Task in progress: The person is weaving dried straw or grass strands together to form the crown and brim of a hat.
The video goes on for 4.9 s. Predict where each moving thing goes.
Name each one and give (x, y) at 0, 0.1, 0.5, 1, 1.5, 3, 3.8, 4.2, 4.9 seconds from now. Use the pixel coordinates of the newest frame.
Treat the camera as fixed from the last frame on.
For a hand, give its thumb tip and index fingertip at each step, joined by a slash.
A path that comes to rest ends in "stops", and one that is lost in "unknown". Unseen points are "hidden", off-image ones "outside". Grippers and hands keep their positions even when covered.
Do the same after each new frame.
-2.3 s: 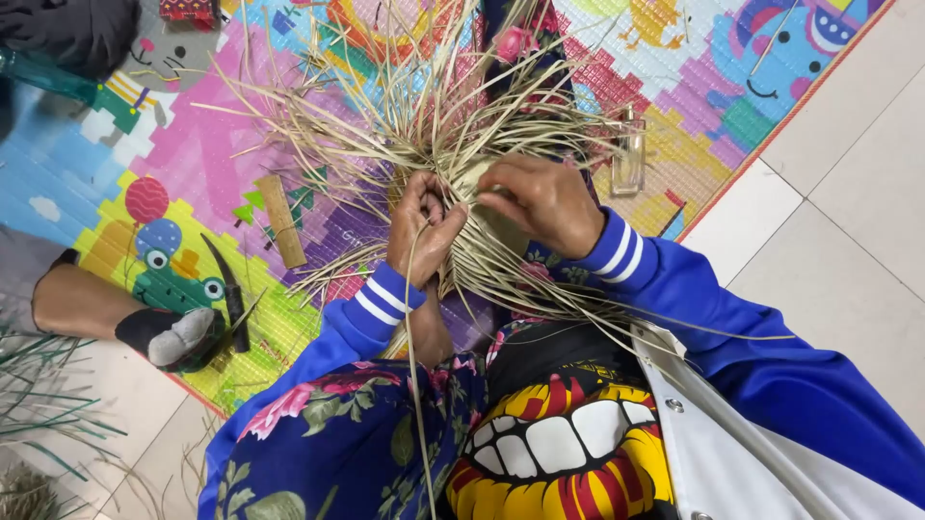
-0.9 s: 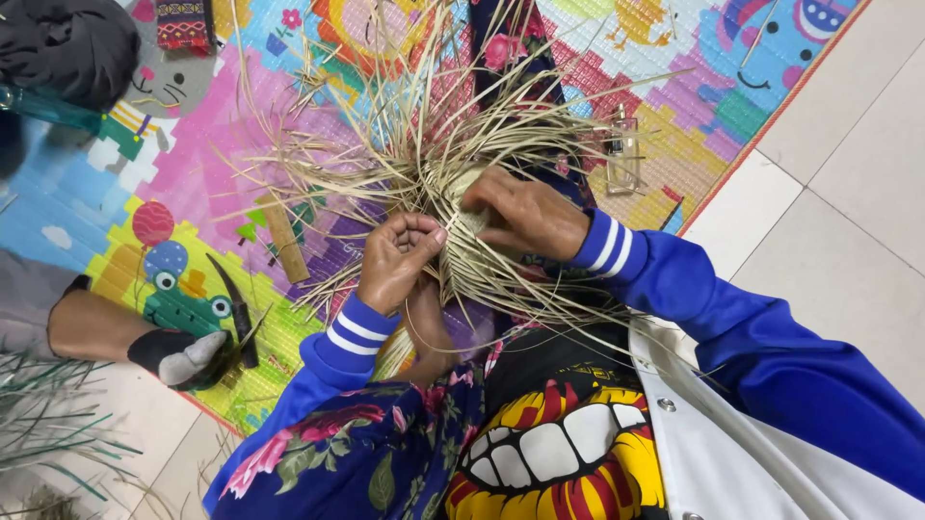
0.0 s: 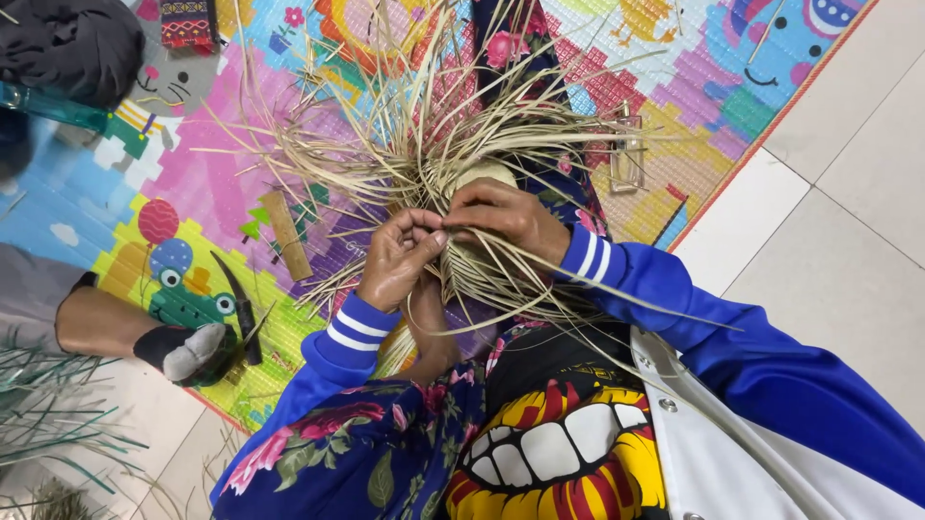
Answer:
right hand: (458, 232)/(450, 222) (458, 234)/(453, 229) (457, 238)/(454, 235) (440, 217)/(439, 206) (453, 226)/(447, 209) (461, 222)/(454, 208) (449, 199)/(449, 197) (469, 179)/(460, 178) (478, 230)/(475, 226)

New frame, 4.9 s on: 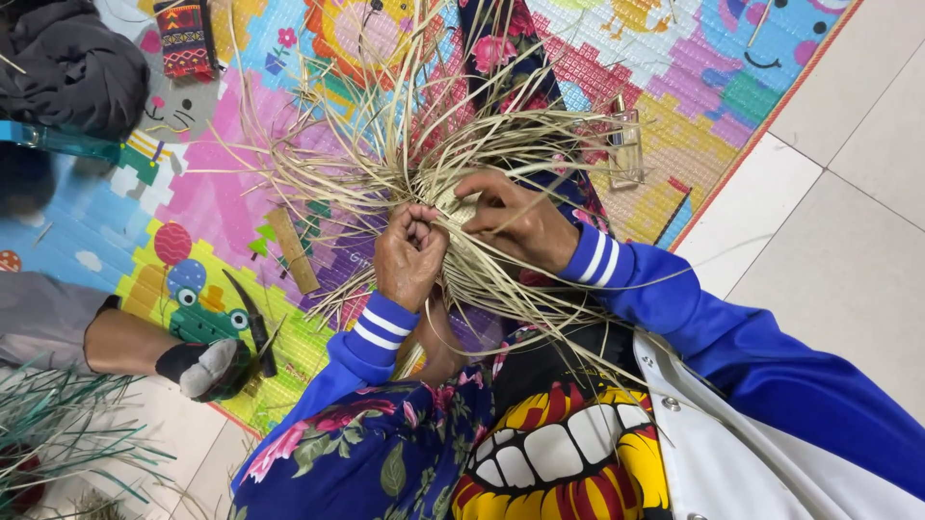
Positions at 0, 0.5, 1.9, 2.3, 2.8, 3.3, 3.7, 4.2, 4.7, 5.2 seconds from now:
partly woven straw hat: (462, 218) (463, 223) (454, 221) (455, 231) (461, 230) (454, 223) (451, 224) (452, 222) (449, 227) (445, 240)
left hand: (437, 231)/(437, 219) (447, 222)/(430, 216) (436, 216)/(428, 213) (438, 239)/(420, 234) (435, 241)/(429, 245) (430, 238)/(424, 236) (430, 239)/(422, 233) (428, 245)/(427, 235) (402, 289)/(403, 280) (392, 314)/(393, 306)
right hand: (471, 231)/(469, 227) (612, 195)/(589, 243) (415, 308)/(425, 308) (381, 374)/(382, 363) (391, 384)/(389, 373) (484, 239)/(480, 214) (443, 241)/(436, 229) (424, 255)/(410, 227) (422, 248)/(427, 238) (432, 256)/(439, 246)

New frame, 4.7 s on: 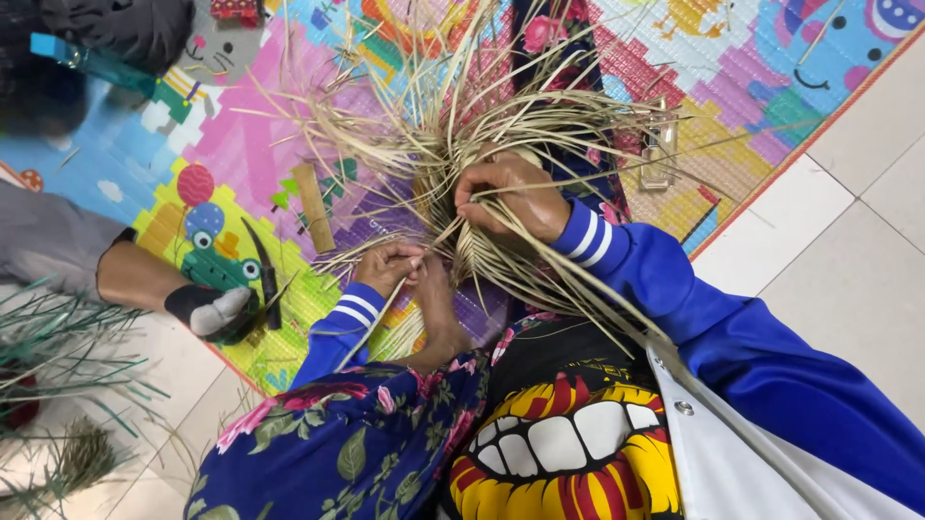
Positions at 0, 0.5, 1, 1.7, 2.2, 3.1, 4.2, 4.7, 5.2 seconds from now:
left hand: (417, 261)/(419, 252) (403, 286)/(404, 279) (408, 302)/(410, 301) (418, 306)/(416, 306) (419, 267)/(423, 255) (448, 225)/(442, 216) (444, 221)/(434, 206) (449, 223)/(450, 212) (450, 215)/(438, 195)
right hand: (455, 213)/(461, 204) (463, 223)/(470, 214) (461, 222)/(467, 213) (453, 234)/(466, 229) (465, 228)/(463, 221) (463, 211)/(449, 194) (462, 213)/(452, 200) (464, 213)/(462, 208) (455, 198)/(450, 196)

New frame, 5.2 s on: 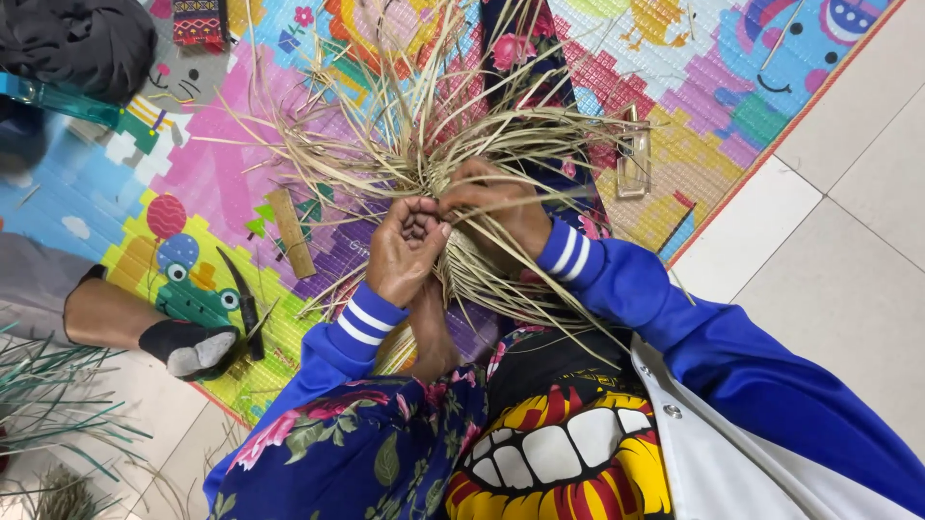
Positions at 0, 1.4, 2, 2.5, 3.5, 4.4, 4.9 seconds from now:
left hand: (444, 227)/(431, 208) (442, 241)/(438, 233) (438, 238)/(436, 234) (440, 241)/(436, 233) stops
right hand: (448, 210)/(444, 209) (449, 227)/(444, 221) (460, 232)/(438, 205) (450, 218)/(444, 211) (452, 220)/(447, 214) (470, 233)/(465, 230) (461, 216)/(448, 218)

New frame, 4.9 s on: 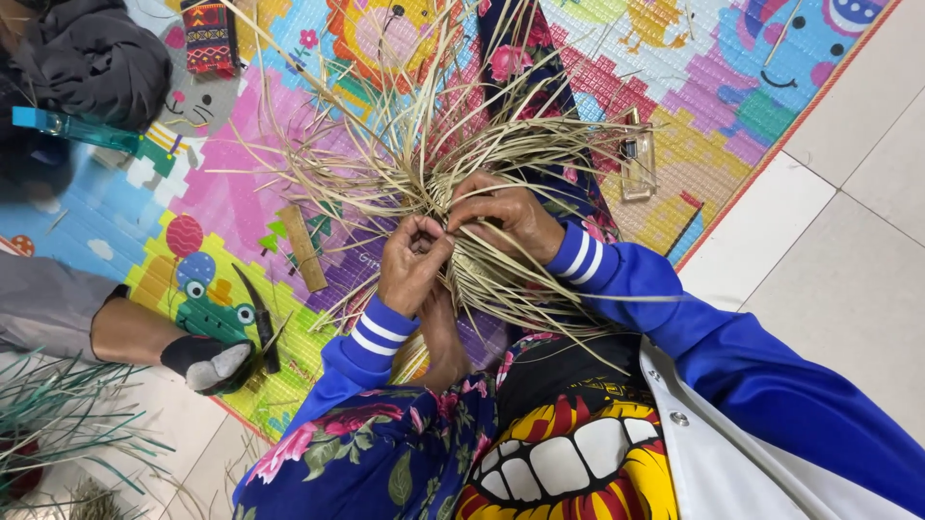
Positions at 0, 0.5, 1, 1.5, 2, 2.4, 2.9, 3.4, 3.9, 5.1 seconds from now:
left hand: (450, 241)/(441, 234) (449, 239)/(439, 232) (448, 240)/(432, 222) (448, 237)/(437, 220) (448, 230)/(438, 219) (451, 235)/(446, 220) (455, 233)/(441, 222) (455, 230)/(443, 213) (456, 235)/(454, 225) (459, 222)/(441, 218)
right hand: (462, 224)/(449, 227) (467, 238)/(460, 240) (451, 208)/(442, 205) (453, 219)/(450, 213) (445, 212)/(444, 209) (474, 233)/(468, 228) (469, 237)/(463, 238) (454, 213)/(452, 209) (469, 225)/(466, 225) (471, 200)/(460, 198)

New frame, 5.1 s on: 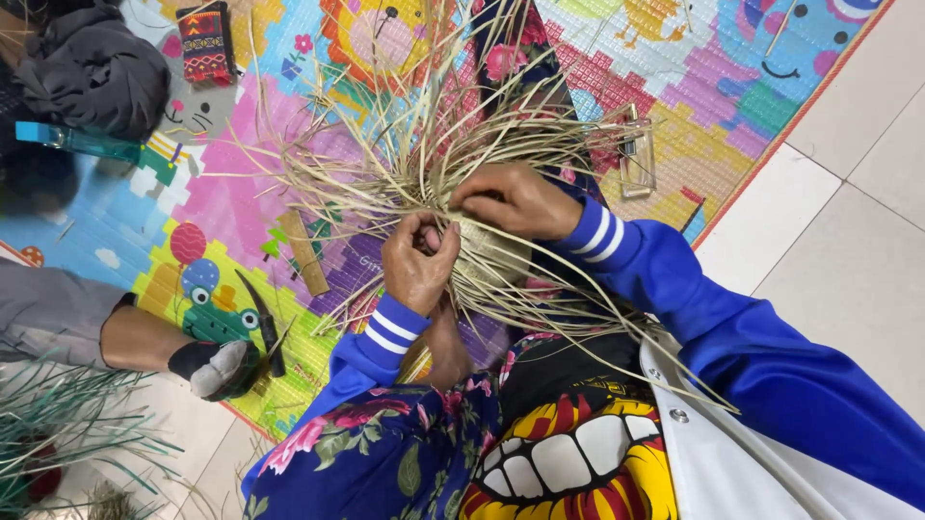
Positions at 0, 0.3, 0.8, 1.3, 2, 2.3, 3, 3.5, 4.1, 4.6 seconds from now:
right hand: (467, 204)/(456, 203) (448, 221)/(443, 208) (462, 200)/(468, 191) (618, 97)/(650, 56) (471, 219)/(474, 212) (418, 305)/(428, 306) (398, 380)/(407, 381) (476, 236)/(466, 214) (467, 233)/(459, 229) (460, 225)/(460, 220)

